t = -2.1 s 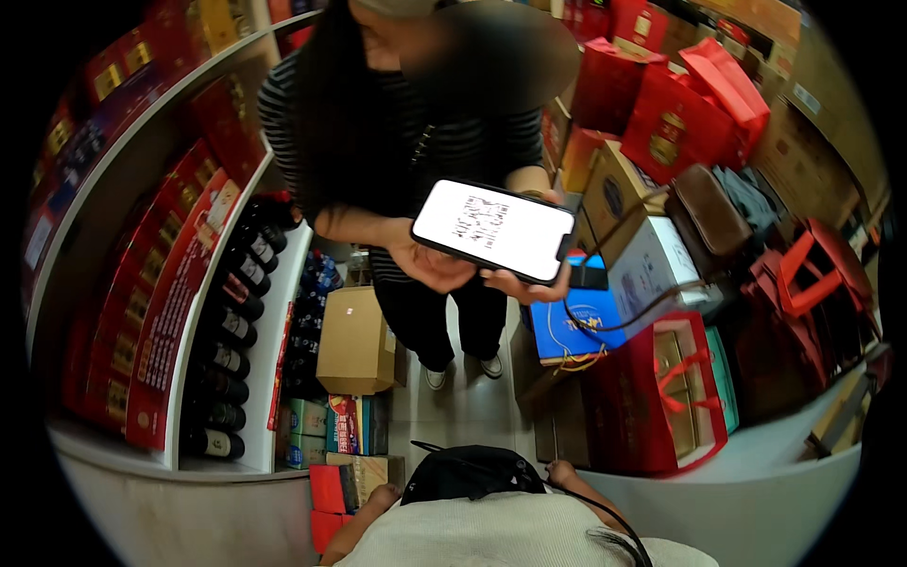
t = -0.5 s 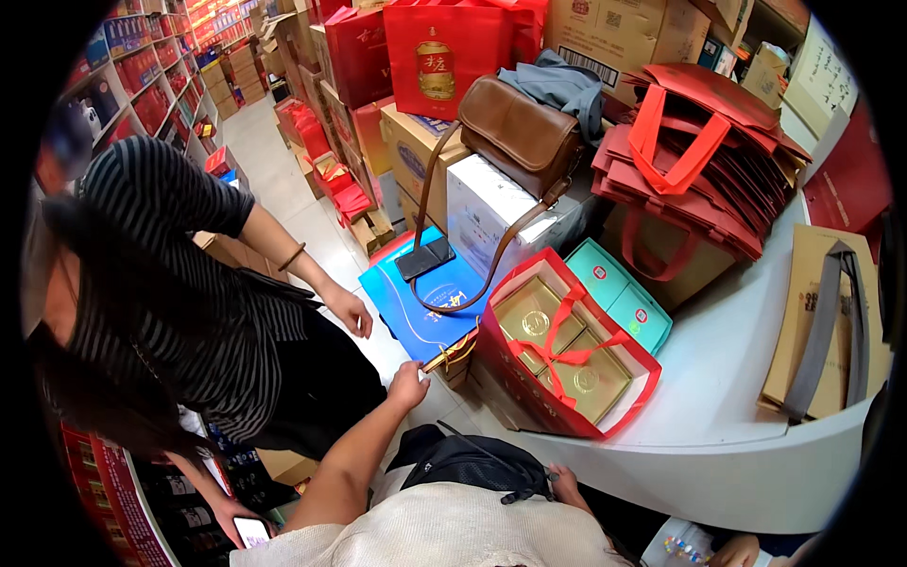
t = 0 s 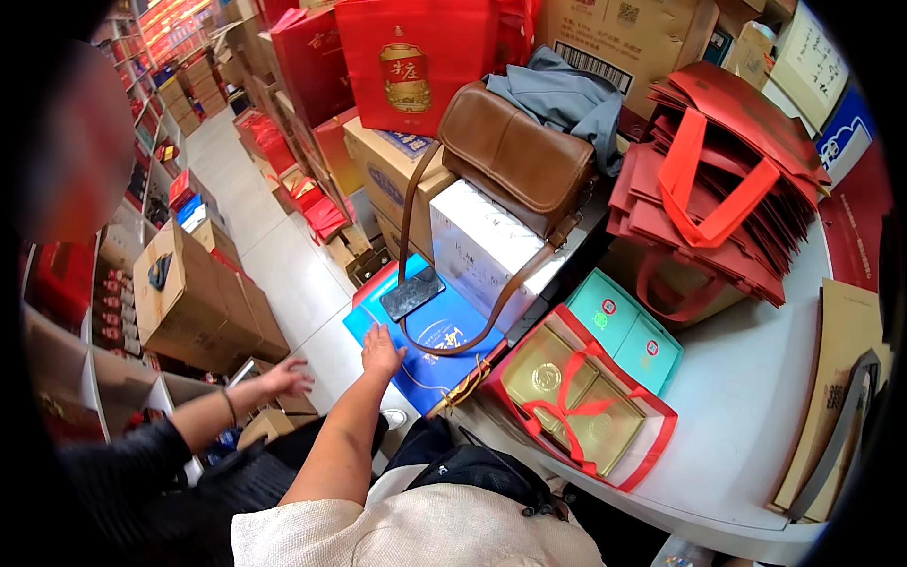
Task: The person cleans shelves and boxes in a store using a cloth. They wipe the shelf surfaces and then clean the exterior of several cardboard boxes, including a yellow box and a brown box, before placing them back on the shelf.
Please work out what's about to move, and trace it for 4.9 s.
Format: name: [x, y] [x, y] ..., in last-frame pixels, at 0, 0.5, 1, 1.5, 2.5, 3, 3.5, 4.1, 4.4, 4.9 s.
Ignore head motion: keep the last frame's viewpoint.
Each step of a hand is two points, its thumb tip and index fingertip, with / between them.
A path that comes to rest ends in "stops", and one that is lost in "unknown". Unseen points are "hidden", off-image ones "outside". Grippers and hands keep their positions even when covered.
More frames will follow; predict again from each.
black smartphone: [412, 293] [412, 293] [416, 297] [415, 322] [418, 349] [414, 350] [380, 306] [267, 257] [240, 239] [220, 196]
gray and orange cleaning cloth: [160, 271] [160, 271] [160, 271] [160, 271] [160, 271] [329, 323] [283, 334] [280, 379] [274, 378] [258, 323]
left hand: [403, 352]/[380, 326] [405, 334]/[386, 297] [411, 331]/[392, 313] [412, 350]/[417, 355] [384, 402]/[380, 384] [280, 357]/[284, 337] [214, 332]/[207, 308] [196, 357]/[201, 356] [194, 341]/[200, 339] [184, 289]/[191, 286]
right hand: [536, 506]/[540, 503] [510, 499]/[516, 499] [503, 486]/[510, 488] [484, 429]/[479, 435] [434, 348]/[407, 342] [439, 340]/[407, 341] [400, 297]/[380, 300] [286, 235]/[270, 252] [256, 216]/[241, 238] [230, 178]/[221, 206]

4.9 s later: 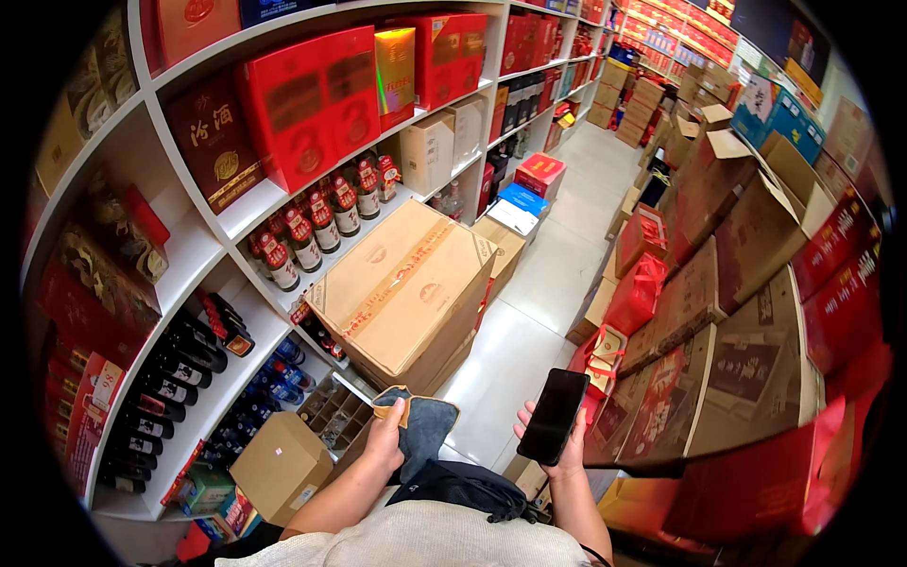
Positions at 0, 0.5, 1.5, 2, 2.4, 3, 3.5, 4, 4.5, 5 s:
black smartphone: [553, 417] [488, 310] [430, 281] [429, 281] [428, 282] [432, 293] [433, 292] [431, 287] [494, 243] [609, 231]
gray and orange cleaning cloth: [419, 428] [396, 383] [392, 356] [402, 368] [425, 371] [435, 360] [436, 362] [433, 359] [466, 325] [531, 285]
left hand: [396, 401]/[406, 401] [375, 350]/[378, 343] [376, 332]/[372, 322] [382, 341]/[380, 338] [412, 339]/[400, 335] [424, 317]/[424, 305] [426, 319]/[429, 307] [426, 317]/[427, 304] [473, 275]/[472, 259] [545, 243]/[549, 248]
right hand: [586, 408]/[541, 395] [511, 297]/[479, 305] [426, 273]/[425, 278] [462, 280]/[455, 273] [456, 290]/[452, 280] [446, 291]/[435, 289] [445, 288]/[436, 282] [444, 283]/[434, 279] [513, 244]/[501, 240] [618, 240]/[611, 234]

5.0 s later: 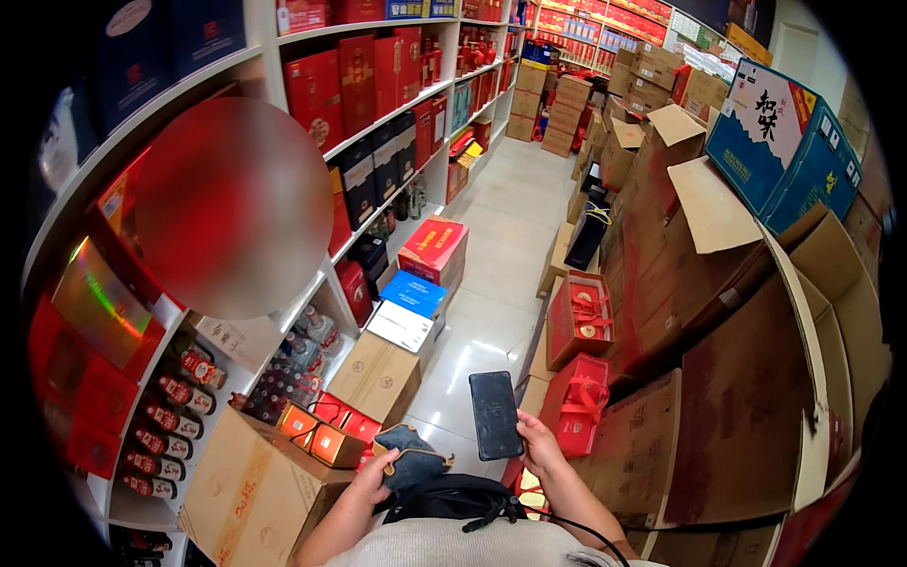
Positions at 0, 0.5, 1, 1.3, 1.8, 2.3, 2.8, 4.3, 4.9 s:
black smartphone: [496, 415] [530, 341] [535, 257] [542, 224] [568, 172] [565, 140] [563, 132] [470, 354] [301, 500]
gray and orange cleaning cloth: [411, 458] [439, 373] [442, 283] [467, 237] [501, 181] [532, 143] [547, 140] [566, 299] [549, 439]
left hand: [394, 454]/[407, 447] [427, 366]/[434, 366] [431, 268]/[439, 273] [460, 227]/[462, 230] [495, 173]/[497, 176] [530, 139]/[532, 142] [551, 134]/[553, 140] [583, 305]/[577, 313] [568, 452]/[560, 460]
right hand: [514, 423]/[504, 408] [546, 354]/[538, 343] [549, 270]/[543, 264] [553, 235]/[548, 230] [575, 181]/[572, 177] [573, 147]/[573, 146] [570, 136]/[569, 137] [459, 340]/[459, 358] [294, 484]/[288, 496]

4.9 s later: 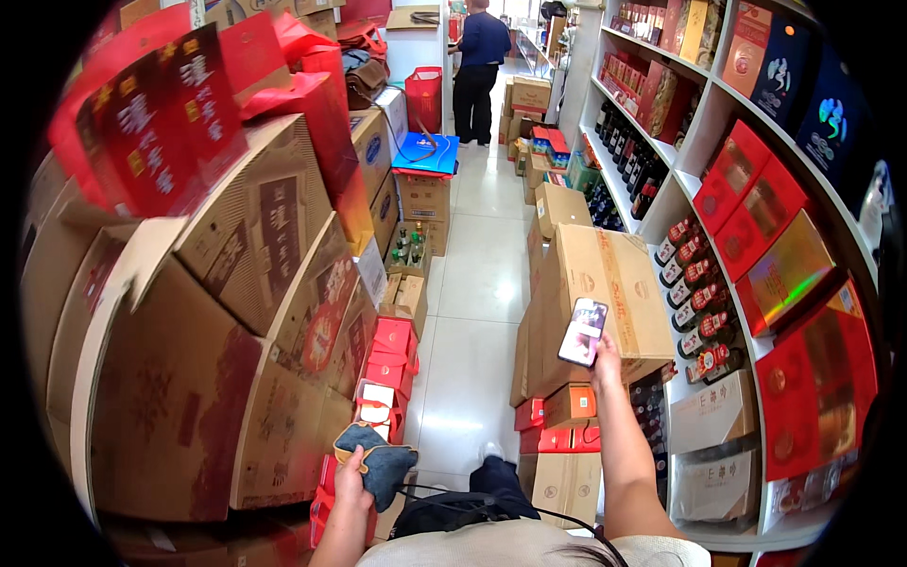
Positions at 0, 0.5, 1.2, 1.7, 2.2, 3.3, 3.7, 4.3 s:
black smartphone: [582, 332] [608, 301] hidden hidden hidden hidden hidden hidden
gray and orange cleaning cloth: [377, 462] [405, 410] [378, 487] outside hidden hidden hidden hidden
left hand: [356, 447]/[363, 440] [385, 401]/[389, 397] [360, 495]/[358, 484] outside unknown
right hand: [595, 340]/[594, 327] [618, 305]/[617, 296] [472, 309]/[464, 301] outside outside unknown

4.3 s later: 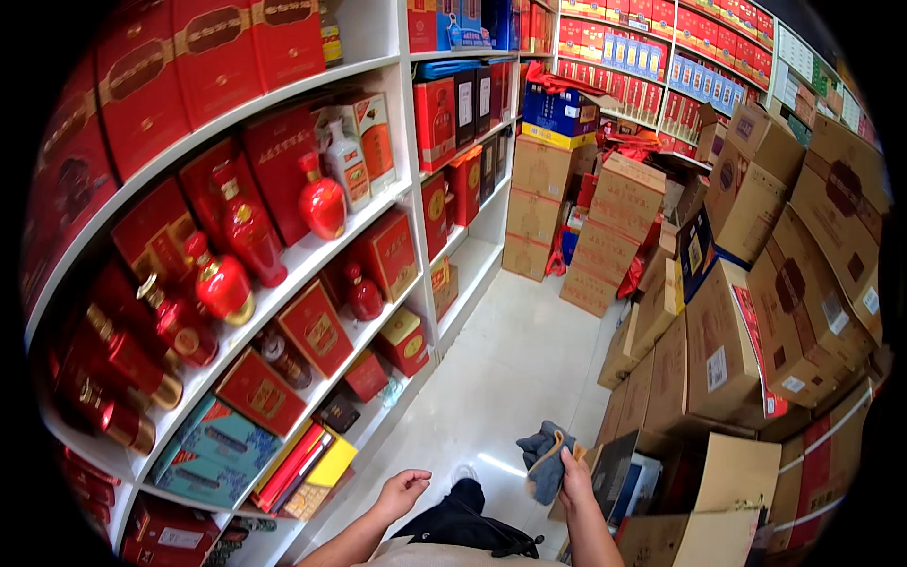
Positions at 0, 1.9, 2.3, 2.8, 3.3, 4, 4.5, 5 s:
gray and orange cleaning cloth: [548, 459] [544, 166] [522, 151] [525, 152] [519, 161] [524, 177] stops
left hand: [424, 483]/[426, 476] [541, 180]/[532, 174] [524, 160]/[520, 161] [505, 154]/[501, 155] [502, 165]/[496, 166] [503, 191]/[494, 188] stops
right hand: [564, 446]/[553, 442] [553, 159]/[541, 160] [531, 146]/[519, 150] [526, 132]/[517, 136] [521, 140]/[512, 134] [542, 168]/[526, 164] [537, 167]/[533, 168] [529, 163]/[526, 164]

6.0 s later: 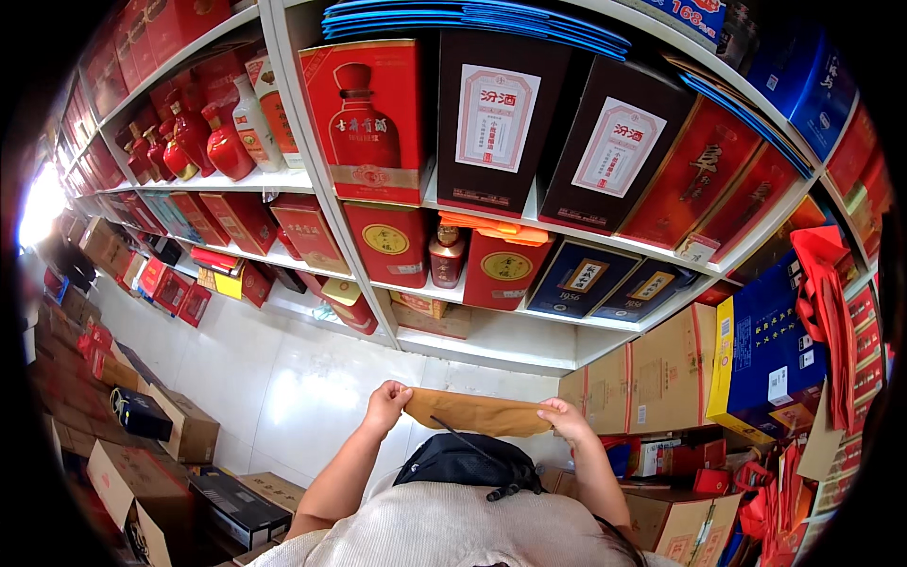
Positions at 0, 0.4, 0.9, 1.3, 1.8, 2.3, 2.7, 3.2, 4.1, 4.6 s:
gray and orange cleaning cloth: [478, 414] [489, 394] [548, 346] [582, 406] [573, 407] [565, 409] [562, 408] [564, 432] [570, 416] [556, 393]
left hand: [408, 390]/[405, 393] [414, 370]/[411, 372] [455, 312]/[450, 305] [543, 453]/[546, 442] [516, 430]/[517, 424] [502, 429]/[504, 422] [488, 418]/[492, 410] [415, 425]/[413, 425] [454, 435]/[452, 434] [475, 411]/[476, 413]
right hand: [535, 408]/[536, 408] [554, 389]/[556, 389] [661, 338]/[659, 334] [616, 367]/[597, 346] [608, 387]/[596, 376] [597, 391]/[588, 384] [596, 399]/[587, 387] [547, 419]/[555, 421] [553, 435]/[555, 419] [544, 413]/[548, 396]

